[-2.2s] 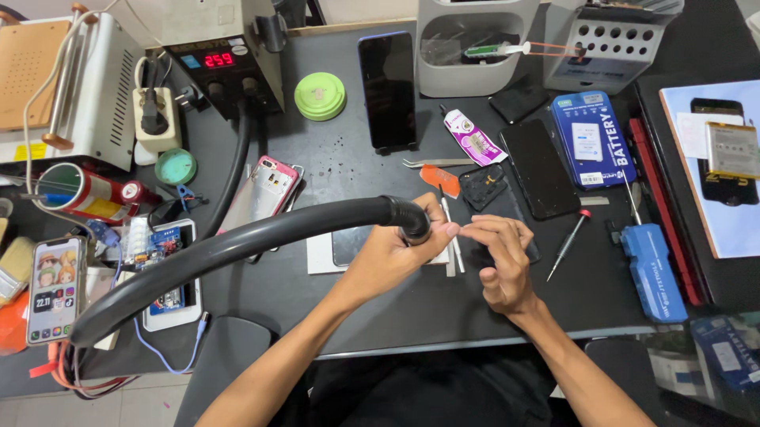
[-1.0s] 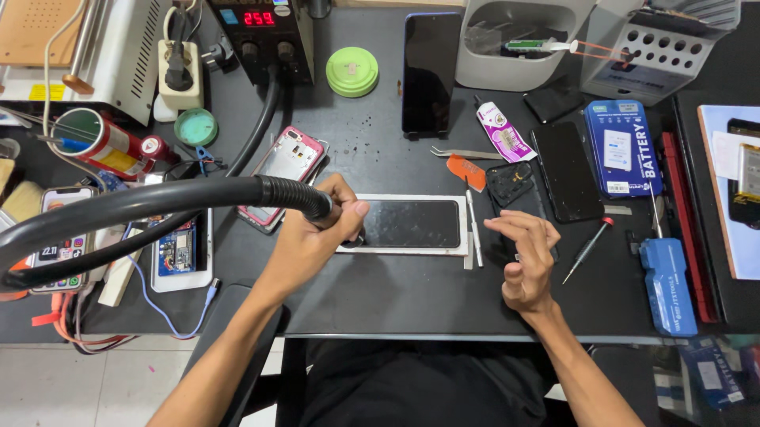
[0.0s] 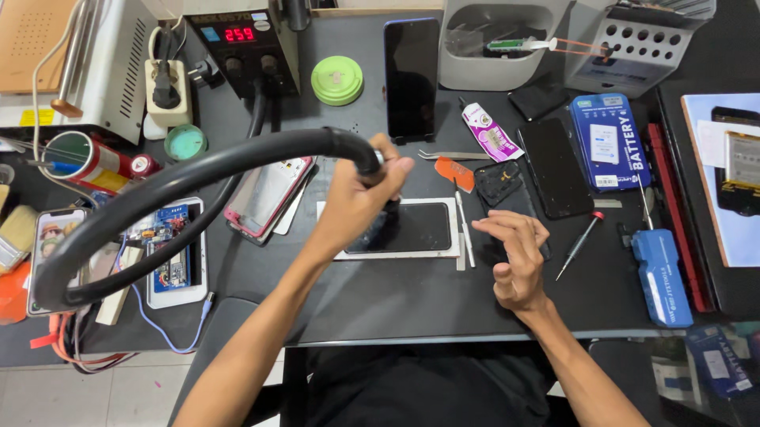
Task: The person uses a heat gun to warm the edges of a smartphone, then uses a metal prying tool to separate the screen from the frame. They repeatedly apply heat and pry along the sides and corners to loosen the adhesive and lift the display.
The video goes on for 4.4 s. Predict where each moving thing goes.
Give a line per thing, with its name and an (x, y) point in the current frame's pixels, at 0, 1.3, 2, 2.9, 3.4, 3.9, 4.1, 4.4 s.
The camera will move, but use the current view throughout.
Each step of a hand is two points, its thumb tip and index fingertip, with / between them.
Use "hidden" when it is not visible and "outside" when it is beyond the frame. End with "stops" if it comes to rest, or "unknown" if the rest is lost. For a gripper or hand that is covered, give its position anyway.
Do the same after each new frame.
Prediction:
black heat gun with hose: (373, 170) (324, 226) (403, 216) (410, 169) (351, 178) (314, 206) (315, 225) (345, 226)
left hand: (410, 164)/(396, 177) (354, 217)/(341, 230) (441, 214)/(422, 225) (447, 166)/(429, 177) (388, 170)/(371, 184) (348, 193)/(333, 207) (352, 218)/(336, 230) (383, 220)/(366, 232)

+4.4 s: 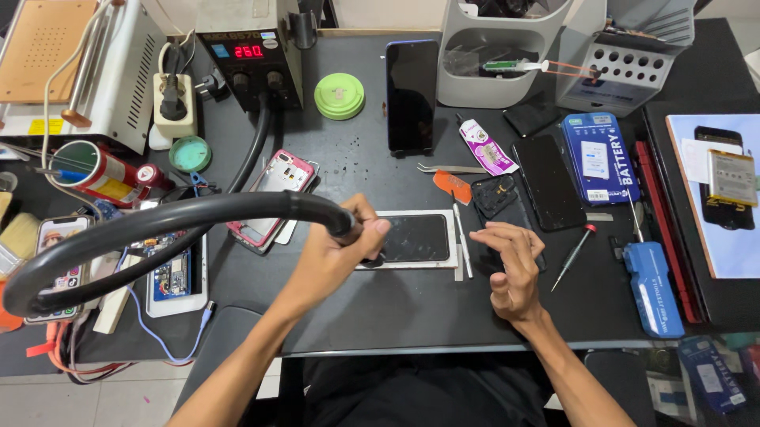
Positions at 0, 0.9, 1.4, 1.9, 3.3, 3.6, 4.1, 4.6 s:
black heat gun with hose: (349, 231) (421, 183) (312, 189) (352, 232) (346, 194) (279, 180) (279, 9) (270, 20)
left hand: (386, 226)/(369, 238) (449, 184)/(434, 196) (346, 178)/(333, 193) (389, 229)/(372, 240) (398, 187)/(377, 194) (374, 196)/(353, 178) (361, 243)/(347, 197) (373, 279)/(383, 245)
right hand: (497, 275)/(476, 236) (498, 275)/(477, 235) (497, 275)/(476, 236) (494, 276)/(474, 235) (451, 254)/(435, 256) (372, 235)/(333, 262) (298, 92)/(297, 95) (288, 95)/(289, 98)

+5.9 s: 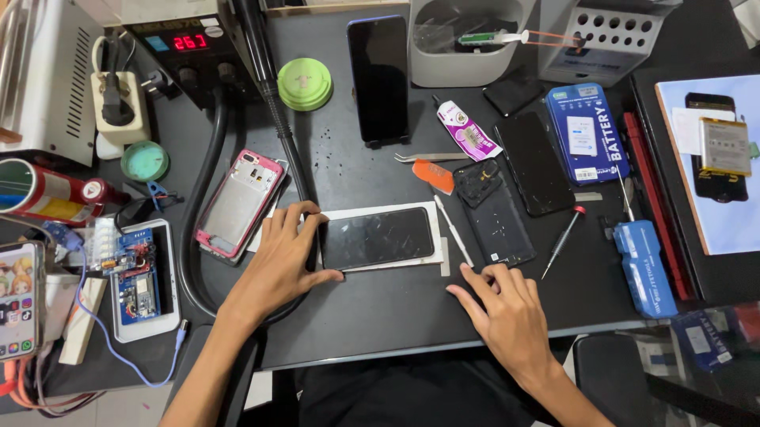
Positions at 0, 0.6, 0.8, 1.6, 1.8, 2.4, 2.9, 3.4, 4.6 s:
black smartphone with scratched screen: (376, 237) (383, 235) (379, 230) (381, 232) (378, 232) (386, 227) (390, 243) (392, 267) (382, 287)
thin metal prying blade: (444, 260) (444, 260) (444, 260) (453, 248) (453, 246) (458, 246) (454, 192) (419, 218) (404, 245)
left hand: (340, 282)/(322, 220) (349, 273)/(333, 205) (347, 267)/(335, 198) (348, 267)/(338, 197) (345, 268)/(338, 197) (362, 259)/(380, 181) (382, 219)/(414, 178) (392, 215)/(431, 217) (413, 216)/(428, 245)
right hand: (451, 295)/(461, 265) (440, 317)/(449, 269) (439, 315)/(449, 271) (463, 267)/(465, 247) (463, 260)/(467, 241) (466, 261)/(479, 261) (463, 216)/(461, 184) (445, 229)/(443, 217) (427, 246)/(406, 240)

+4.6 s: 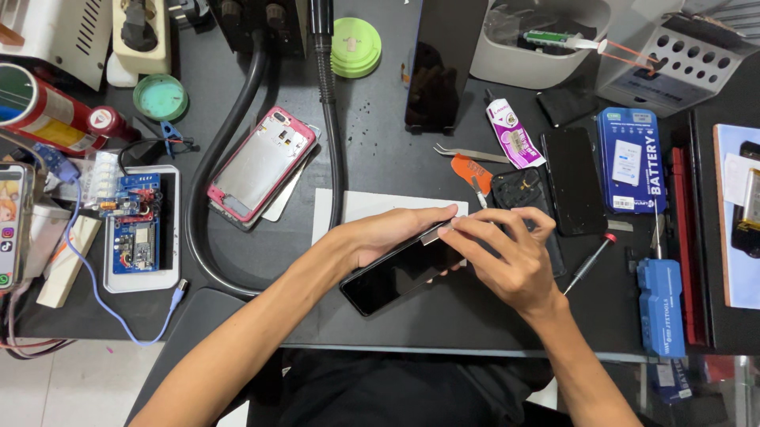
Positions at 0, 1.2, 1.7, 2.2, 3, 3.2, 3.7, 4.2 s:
black smartphone with scratched screen: (400, 273) (395, 270) (399, 274) (447, 201) (394, 203) (393, 204) stops
thin metal prying blade: (435, 234) (441, 270) (423, 269) (496, 203) (445, 210) (438, 209) (436, 215) (437, 220)
left hand: (451, 205)/(461, 239) (445, 201)/(459, 236) (436, 184)/(447, 217) (341, 136)/(392, 121) (346, 137)/(395, 154) (353, 141)/(393, 152) (353, 144)/(393, 155) (357, 148)/(394, 158)
right hand: (464, 241)/(446, 231) (458, 264)/(456, 256) (435, 270)/(431, 266) (502, 209)/(490, 205) (455, 221)/(458, 211) (447, 222)/(451, 209) (444, 227)/(448, 215) (442, 232)/(445, 218)

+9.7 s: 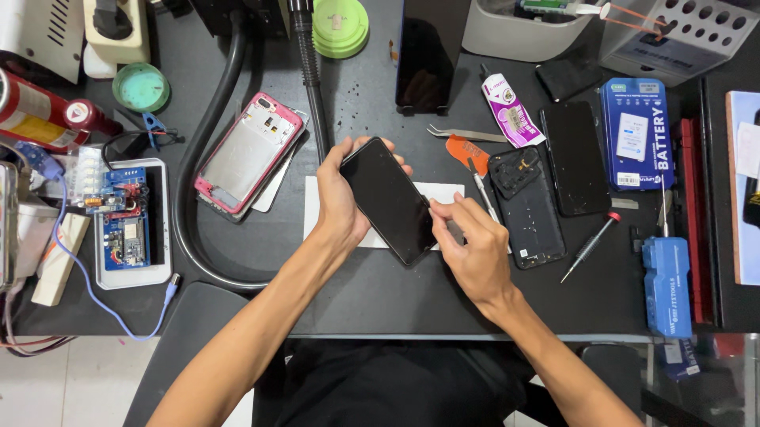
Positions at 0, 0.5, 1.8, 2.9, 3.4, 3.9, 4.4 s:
thin metal prying blade: (427, 204) (430, 207) (432, 216) (433, 223) (433, 220) (431, 215) (432, 210)
left hand: (349, 137)/(385, 147) (348, 134)/(388, 150) (348, 128)/(390, 155) (344, 124)/(391, 158) stops
right hand: (436, 217)/(435, 203) (438, 217)/(437, 204) (440, 226)/(438, 225) (443, 230)/(440, 231) (441, 229)/(438, 227) (438, 225)/(440, 221) (440, 217)/(439, 211)

